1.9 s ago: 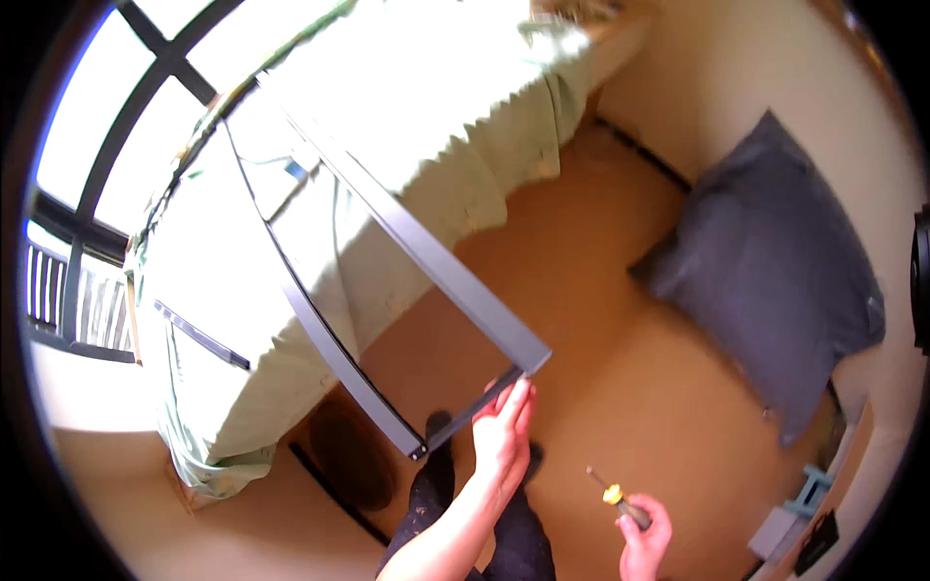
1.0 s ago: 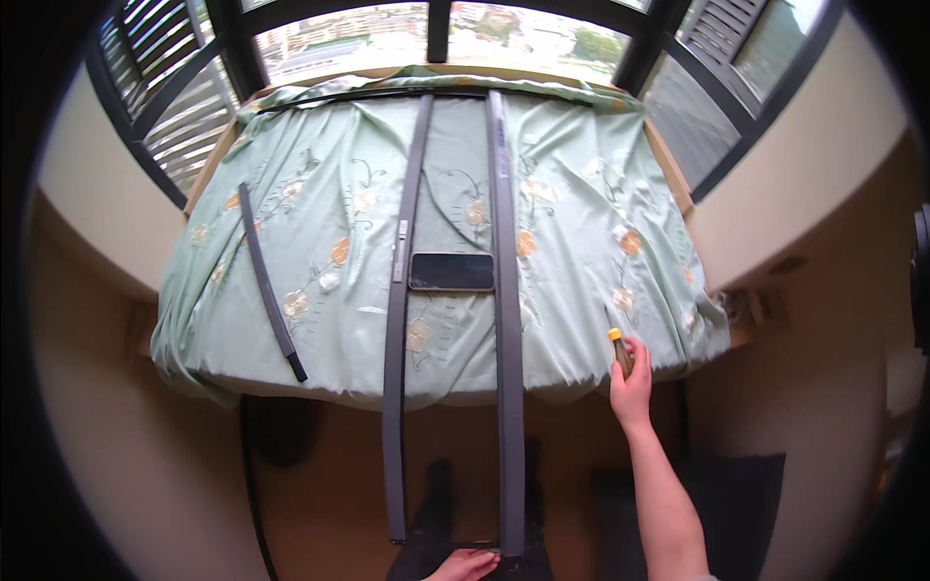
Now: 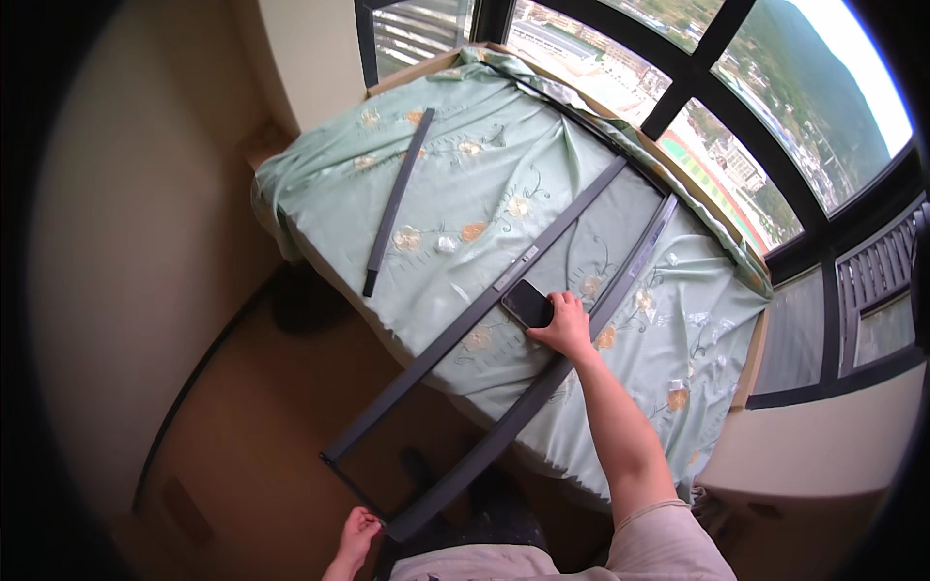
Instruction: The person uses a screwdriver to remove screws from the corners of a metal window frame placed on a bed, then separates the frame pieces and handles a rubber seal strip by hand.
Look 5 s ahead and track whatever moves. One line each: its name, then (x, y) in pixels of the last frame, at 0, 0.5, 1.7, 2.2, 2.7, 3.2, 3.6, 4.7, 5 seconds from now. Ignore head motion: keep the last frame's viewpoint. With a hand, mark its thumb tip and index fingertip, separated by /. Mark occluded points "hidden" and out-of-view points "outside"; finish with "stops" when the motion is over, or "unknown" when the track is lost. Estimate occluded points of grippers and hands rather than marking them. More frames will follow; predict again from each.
left hand: (379, 524)/(372, 514) (370, 536)/(360, 519) (371, 533)/(373, 532) (370, 532)/(374, 532) (371, 531)/(373, 532) (373, 529)/(377, 532) (374, 528)/(380, 526) (380, 553)/(388, 561) (383, 555)/(390, 562)
right hand: (534, 331)/(551, 299) (561, 327)/(560, 317) (546, 320)/(549, 305) (543, 328)/(546, 304) (544, 324)/(546, 303) (552, 323)/(557, 300) (557, 332)/(559, 312) (522, 297)/(535, 284) (537, 308)/(535, 290)

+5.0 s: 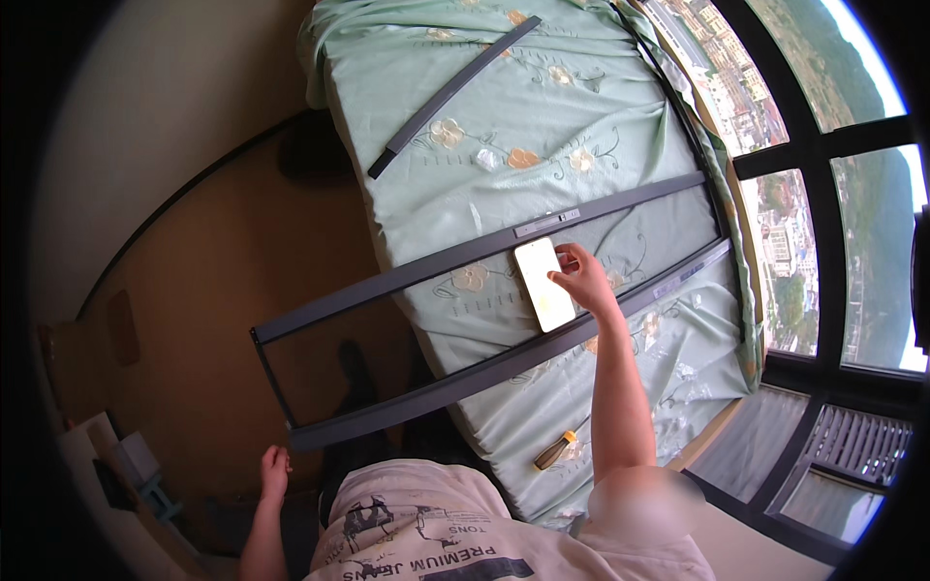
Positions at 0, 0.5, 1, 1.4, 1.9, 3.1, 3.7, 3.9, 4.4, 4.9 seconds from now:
gray metal frame rail with black insert: (445, 93) (445, 93) (445, 93) (445, 93) (445, 93) (445, 93) (445, 93) (445, 93) (464, 67) (484, 63)
left hand: (282, 448)/(285, 458) (280, 449)/(284, 458) (282, 450)/(285, 458) (283, 450)/(286, 459) (284, 449)/(287, 459) (211, 317)/(210, 323) (339, 158)/(336, 156) (376, 107)/(377, 104) (411, 76)/(420, 68) (389, 83)/(398, 82)
right hand: (551, 274)/(558, 254) (555, 281)/(560, 255) (547, 309)/(561, 260) (546, 291)/(559, 259) (546, 296)/(564, 268) (550, 378)/(570, 366) (449, 457)/(457, 454) (454, 438)/(464, 434) (391, 162)/(416, 160) (417, 172)/(437, 174)

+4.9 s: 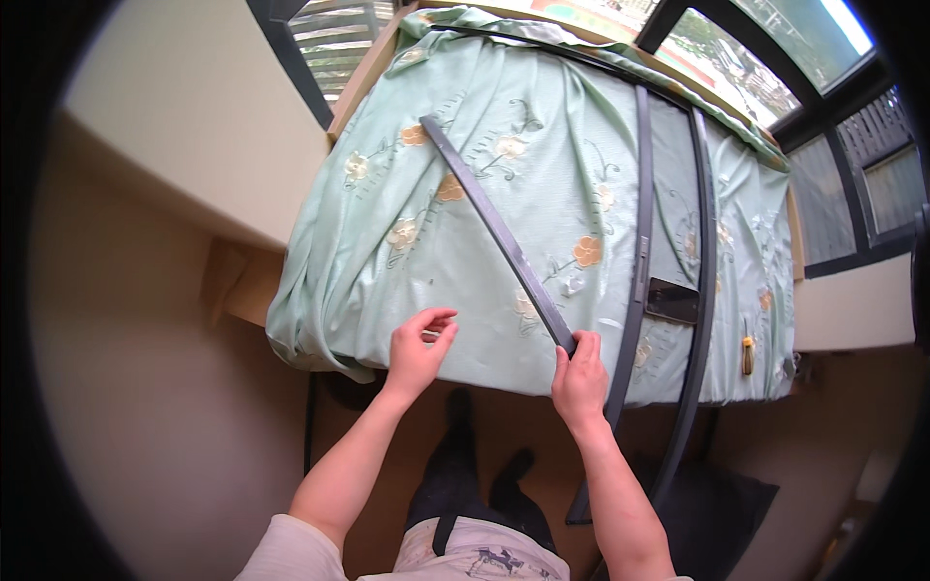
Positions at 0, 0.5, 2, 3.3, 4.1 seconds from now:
gray metal frame rail with black insert: (501, 234) (631, 548) hidden hidden outside
left hand: (451, 327)/(451, 316) (580, 520)/(591, 498) outside outside outside
right hand: (560, 353)/(576, 340) (681, 542)/(692, 532) outside outside outside

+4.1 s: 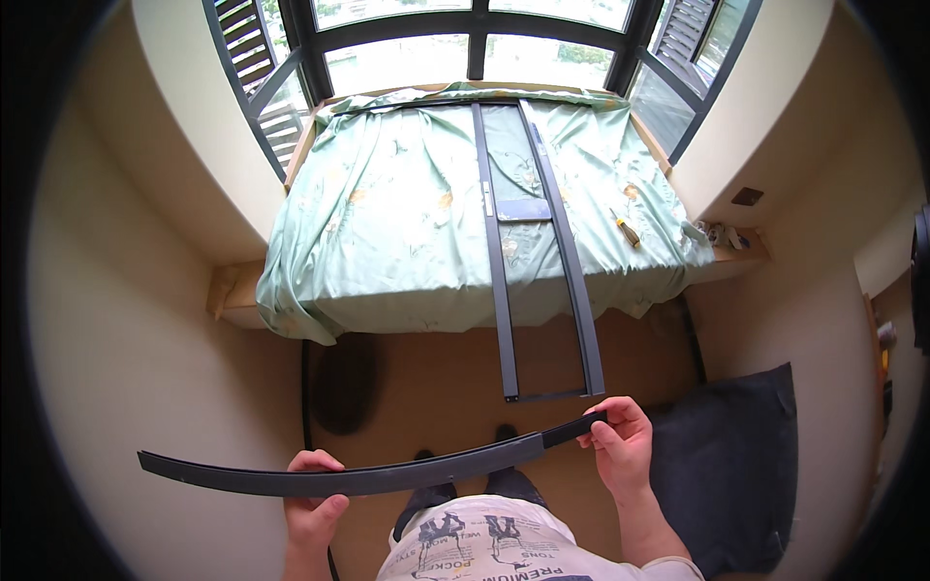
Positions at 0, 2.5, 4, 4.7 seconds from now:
gray metal frame rail with black insert: (385, 478) (379, 482) (380, 477) (417, 463)
left hand: (349, 502)/(332, 467) (350, 503)/(332, 467) (351, 497)/(333, 463) (391, 465)/(392, 454)
right hand: (595, 425)/(601, 410) (594, 426)/(599, 413) (593, 423)/(595, 412) (578, 445)/(575, 440)

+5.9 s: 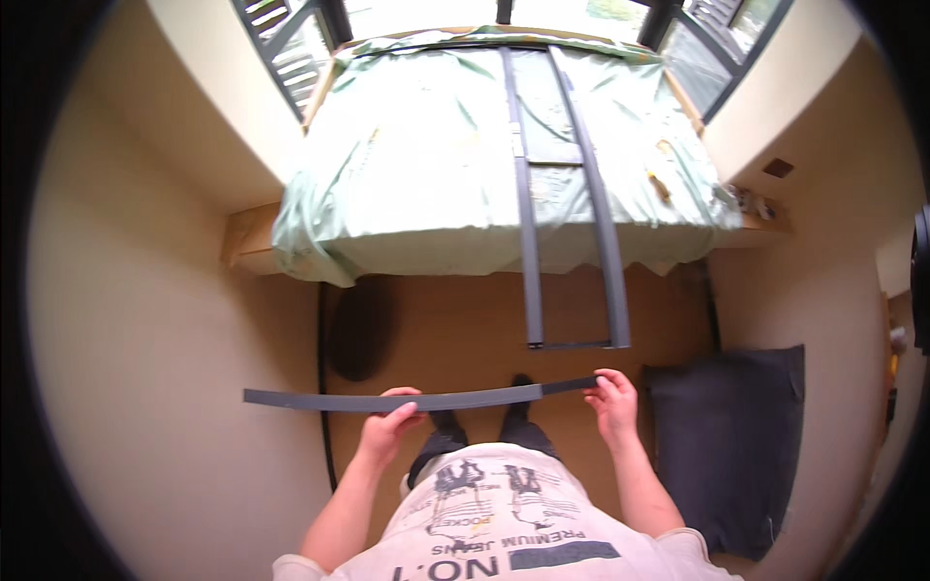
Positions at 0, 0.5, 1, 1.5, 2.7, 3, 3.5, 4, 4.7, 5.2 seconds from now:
gray metal frame rail with black insert: (429, 402) (416, 404) (394, 402) (563, 325) (427, 303) (464, 341) (522, 377) (495, 391) (435, 380) (443, 376)
left hand: (411, 406)/(413, 394) (431, 414)/(430, 396) (445, 412)/(439, 393) (552, 360)/(538, 339) (445, 284)/(446, 257) (395, 329)/(405, 310) (364, 360)/(366, 343) (348, 375)/(343, 357) (378, 383)/(378, 378) (371, 370)/(370, 366)
right hand: (603, 378)/(600, 373) (604, 373)/(603, 368) (570, 376)/(568, 376) (454, 439)/(448, 445) (603, 351)/(606, 343) (666, 337)/(672, 326) (679, 382)/(711, 356) (655, 412)/(664, 380) (528, 371)/(519, 369) (515, 374)/(509, 371)

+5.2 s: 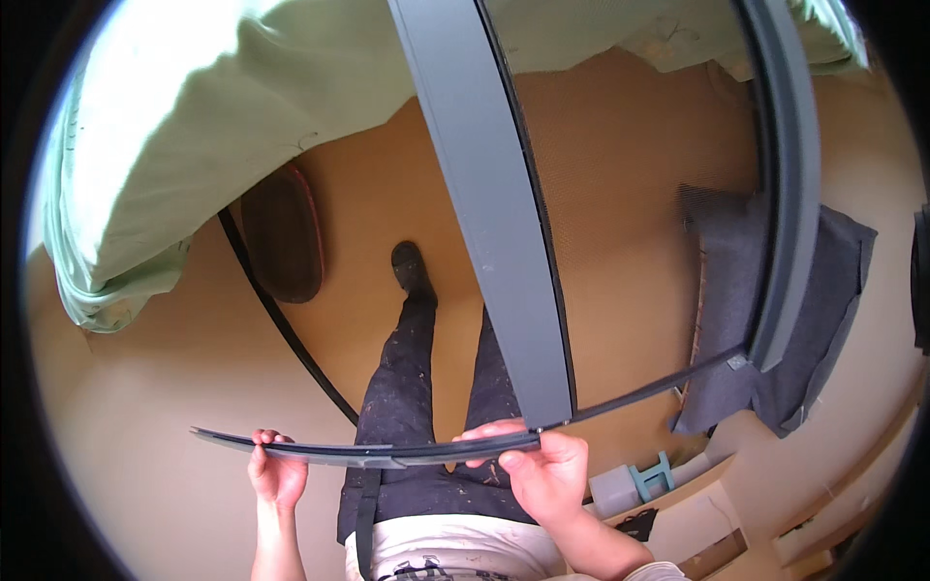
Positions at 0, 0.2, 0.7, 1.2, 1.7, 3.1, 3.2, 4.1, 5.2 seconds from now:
gray metal frame rail with black insert: (356, 456) (358, 462) (364, 466) (374, 462) (401, 456) (357, 486) (353, 487) (340, 469) (389, 449)
left hand: (258, 450)/(254, 441) (256, 455)/(253, 446) (248, 459)/(247, 452) (235, 456)/(238, 449) (241, 455)/(244, 446) (237, 438)/(243, 438) (236, 438)/(244, 438) (232, 449)/(237, 448) (249, 455)/(245, 444)
right hand: (500, 455)/(484, 433) (492, 460)/(480, 450) (516, 457)/(500, 443) (543, 442)/(536, 455) (604, 414)/(593, 395) (454, 503)/(456, 466) (446, 503)/(450, 465) (445, 465)/(452, 454) (537, 419)/(532, 405)

